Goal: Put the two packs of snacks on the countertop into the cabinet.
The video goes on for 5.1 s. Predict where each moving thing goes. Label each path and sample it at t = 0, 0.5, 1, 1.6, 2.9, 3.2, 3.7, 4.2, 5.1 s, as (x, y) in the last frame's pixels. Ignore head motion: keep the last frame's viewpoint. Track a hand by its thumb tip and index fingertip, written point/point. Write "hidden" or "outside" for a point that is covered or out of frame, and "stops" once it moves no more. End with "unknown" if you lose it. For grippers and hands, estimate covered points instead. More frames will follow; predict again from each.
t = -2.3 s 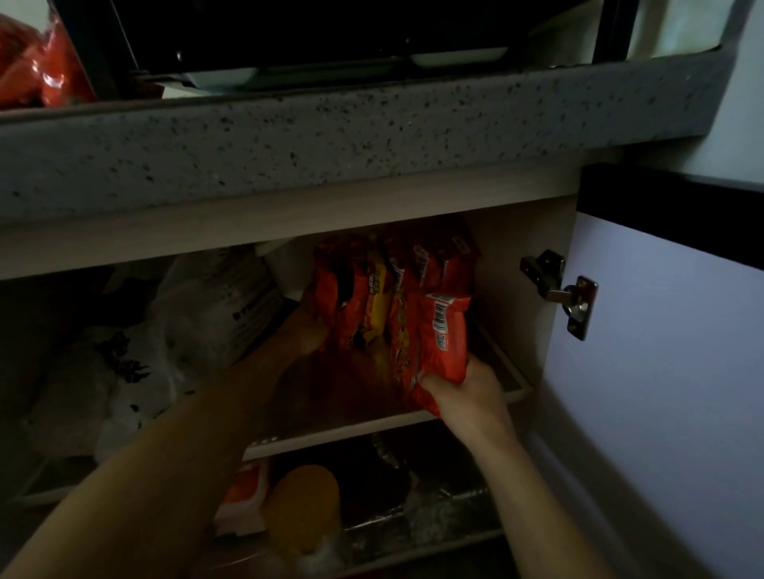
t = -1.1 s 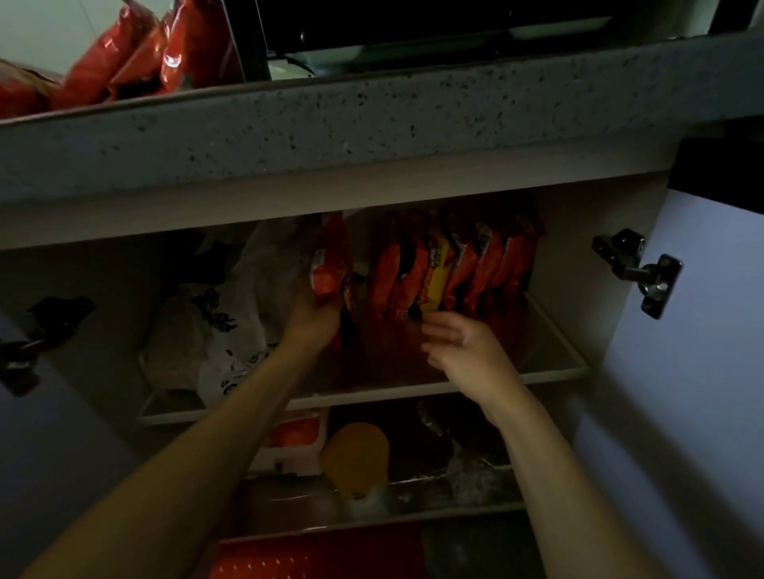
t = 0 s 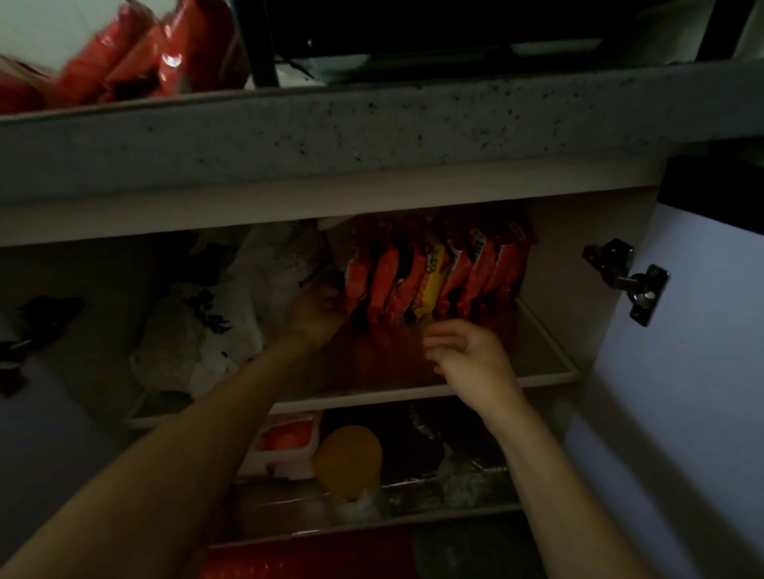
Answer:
red instant noodle pack: hidden outside outside outside outside hidden (247, 522) (281, 345) (325, 279)
red instant noodle pack: hidden outside outside outside outside outside (409, 369) (442, 328) (442, 330)
left hand: (346, 310)/(341, 299) (106, 266)/(111, 251) outside outside unknown
right hand: (430, 349)/(420, 329) (248, 307)/(237, 288) outside outside outside unknown

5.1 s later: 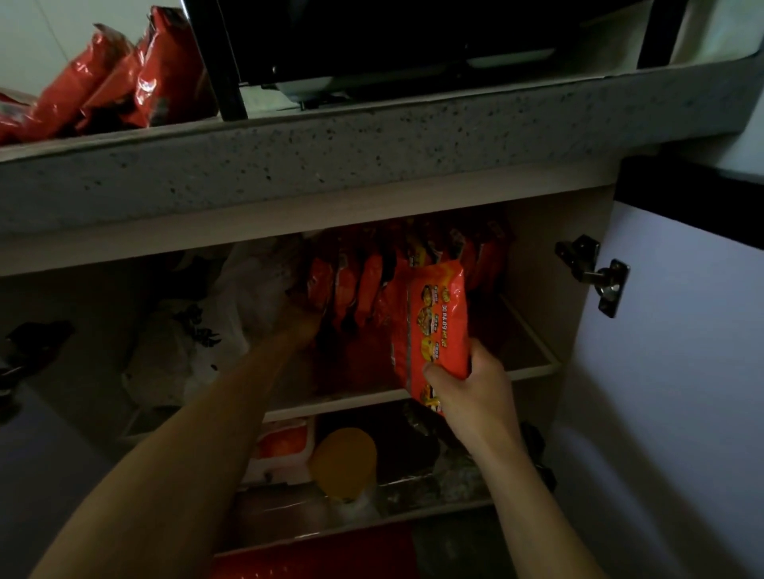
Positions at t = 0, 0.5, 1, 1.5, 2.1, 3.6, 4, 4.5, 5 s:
red instant noodle pack: (431, 328) (439, 319) (450, 312) (501, 316) (471, 309) (542, 285) (559, 283) (559, 283) hidden
left hand: (325, 308)/(320, 307) (353, 296)/(334, 285) (358, 288)/(313, 281) (409, 289)/(418, 289) (406, 336)/(420, 328) (531, 300)/(507, 275) (419, 357)/(448, 344) outside (19, 88)/(44, 78)
right hand: (421, 360)/(433, 331) (428, 348)/(439, 326) (440, 343)/(454, 321) (481, 344)/(503, 323) (461, 340)/(470, 318) (554, 360)/(549, 331) (477, 375)/(476, 353) (98, 141)/(76, 124) (62, 28)/(63, 37)

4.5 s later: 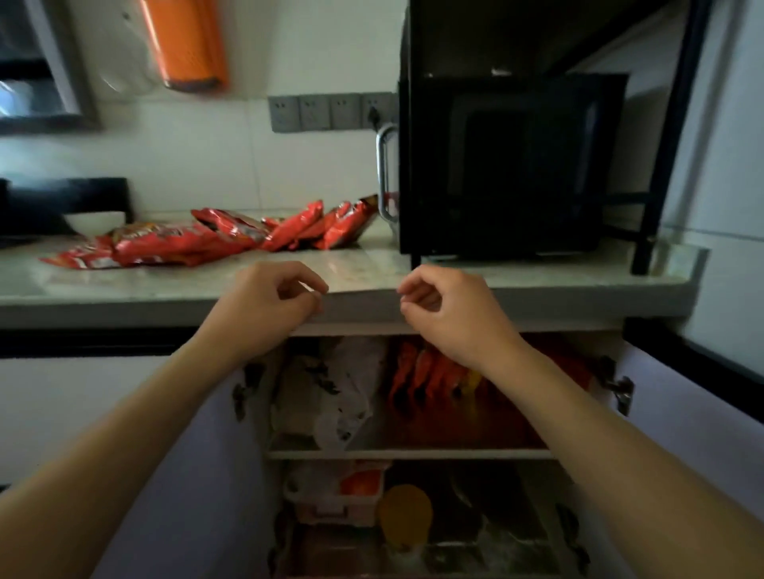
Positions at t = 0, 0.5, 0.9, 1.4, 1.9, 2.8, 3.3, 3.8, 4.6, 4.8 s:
red instant noodle pack: (294, 226) (294, 226) (287, 218) (288, 216) (287, 221) (282, 215) (255, 231) (413, 409) (471, 386) (473, 385)
red instant noodle pack: (349, 223) (349, 223) (349, 223) (350, 213) (359, 209) (349, 231) (371, 227) (542, 401) (537, 396) (540, 392)
red instant noodle pack: (322, 226) (322, 226) (322, 226) (322, 226) (329, 206) hidden hidden (256, 247) hidden hidden
left hand: (314, 297)/(329, 293) (288, 236)/(296, 229) (310, 234)/(315, 204) (306, 209)/(305, 212) (331, 218)/(309, 206) (287, 224)/(286, 220) (271, 244)/(264, 224) (430, 451)/(429, 423) (487, 400)/(482, 386) (493, 399)/(483, 384)
right hand: (405, 303)/(398, 297) (347, 231)/(342, 232) (353, 235)/(351, 233) (330, 214)/(341, 223) (343, 214)/(350, 215) (333, 222)/(348, 232) (364, 233)/(377, 219) (546, 453)/(557, 403) (540, 402)/(545, 386) (547, 389)/(551, 378)

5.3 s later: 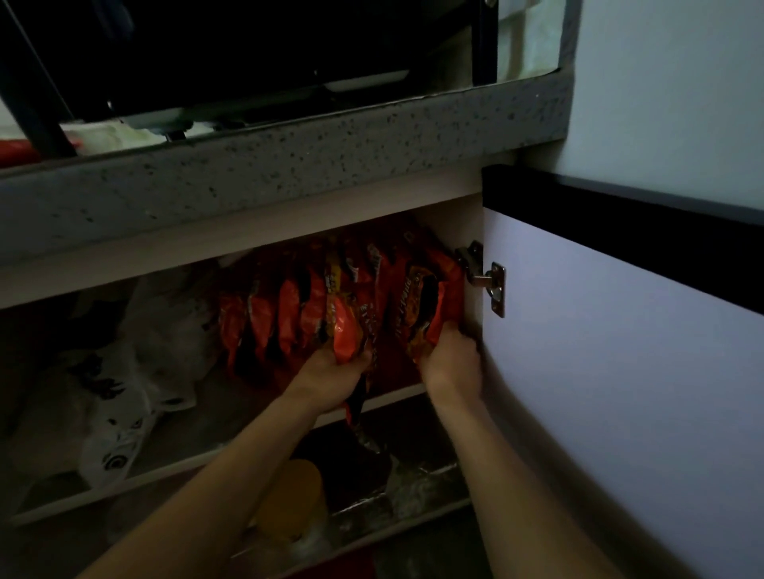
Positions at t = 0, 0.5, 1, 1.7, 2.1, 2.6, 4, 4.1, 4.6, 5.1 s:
red instant noodle pack: (351, 334) (336, 335) (338, 350) (392, 310) (403, 310) (401, 303) hidden hidden hidden hidden
red instant noodle pack: (425, 308) (421, 281) (420, 306) (428, 305) (435, 300) (433, 295) hidden hidden hidden hidden
left hand: (371, 346)/(373, 345) (356, 346)/(349, 340) (352, 352)/(349, 344) (397, 326)/(386, 298) (411, 330)/(389, 292) (414, 322)/(388, 286) outside outside outside outside
right hand: (425, 344)/(433, 337) (434, 300)/(439, 290) (448, 332)/(453, 326) (430, 351)/(423, 342) (434, 337)/(443, 305) (437, 317)/(443, 299) (178, 348)/(172, 330) (15, 296)/(17, 282) outside outside

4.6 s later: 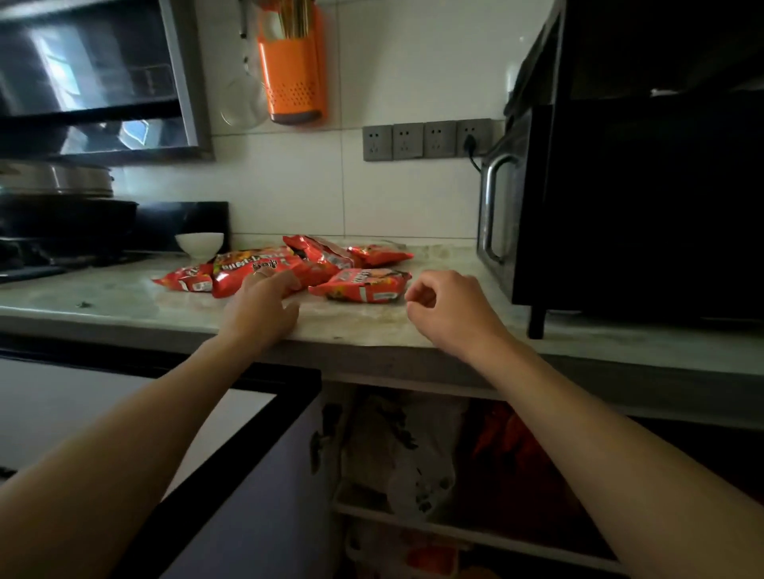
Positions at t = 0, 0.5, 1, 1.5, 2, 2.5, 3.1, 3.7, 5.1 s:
red instant noodle pack: (269, 269) (270, 274) (275, 277) (276, 282) (314, 286) (480, 502) (571, 534) (645, 461) (675, 489)
red instant noodle pack: (362, 285) (352, 284) (350, 281) (374, 302) (404, 317) (694, 511) (714, 555) (721, 541) (718, 564)
left hand: (298, 305)/(299, 282) (270, 280)/(266, 256) (305, 291)/(288, 249) (299, 290)/(298, 258) (334, 308)/(331, 253) (479, 491)/(455, 445) (566, 507)/(543, 479) (652, 494)/(622, 455) (599, 513)/(602, 500)
right hand: (410, 303)/(403, 304) (368, 296)/(368, 265) (336, 303)/(348, 275) (355, 340)/(385, 291) (434, 340)/(431, 293) outside outside/(731, 569) (723, 562)/(740, 552) (727, 565)/(730, 556)

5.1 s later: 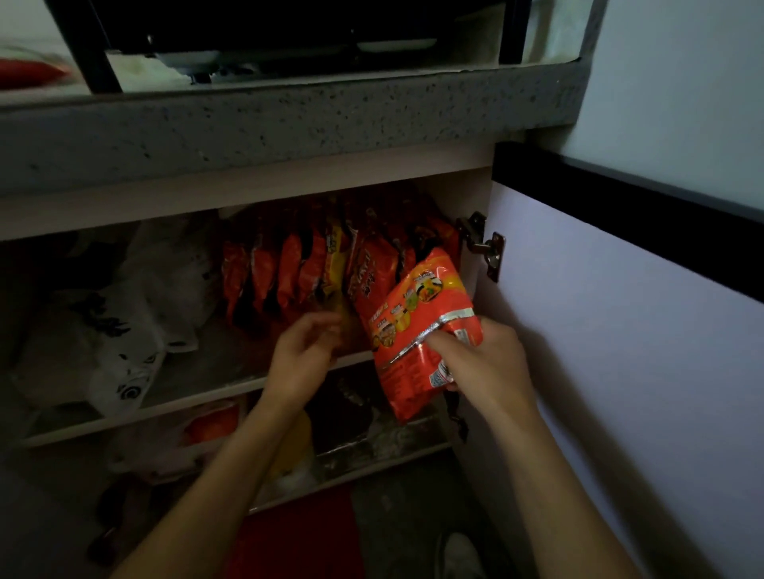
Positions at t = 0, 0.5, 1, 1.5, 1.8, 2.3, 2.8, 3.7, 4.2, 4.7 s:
red instant noodle pack: (405, 253) (405, 253) (405, 253) (405, 253) (405, 253) (409, 265) (414, 271) (404, 269) hidden hidden
red instant noodle pack: (426, 241) (426, 241) (426, 241) (426, 241) (426, 241) (428, 260) (431, 259) (425, 264) hidden hidden
red instant noodle pack: (423, 332) (360, 318) (353, 284) (351, 277) (350, 275) (351, 272) (356, 272) (330, 319) (330, 319) hidden
left hand: (337, 328)/(341, 315) (325, 342)/(310, 333) (352, 322)/(338, 291) (379, 319)/(334, 276) (378, 316)/(338, 268) (377, 299)/(346, 267) (379, 294)/(344, 263) (264, 333)/(270, 332) outside outside
right hand: (423, 330)/(432, 321) (360, 334)/(364, 322) (383, 301)/(387, 283) (379, 316)/(446, 287) (373, 317)/(442, 284) (398, 286)/(401, 298) (406, 299)/(412, 292) (353, 338)/(360, 328) outside outside

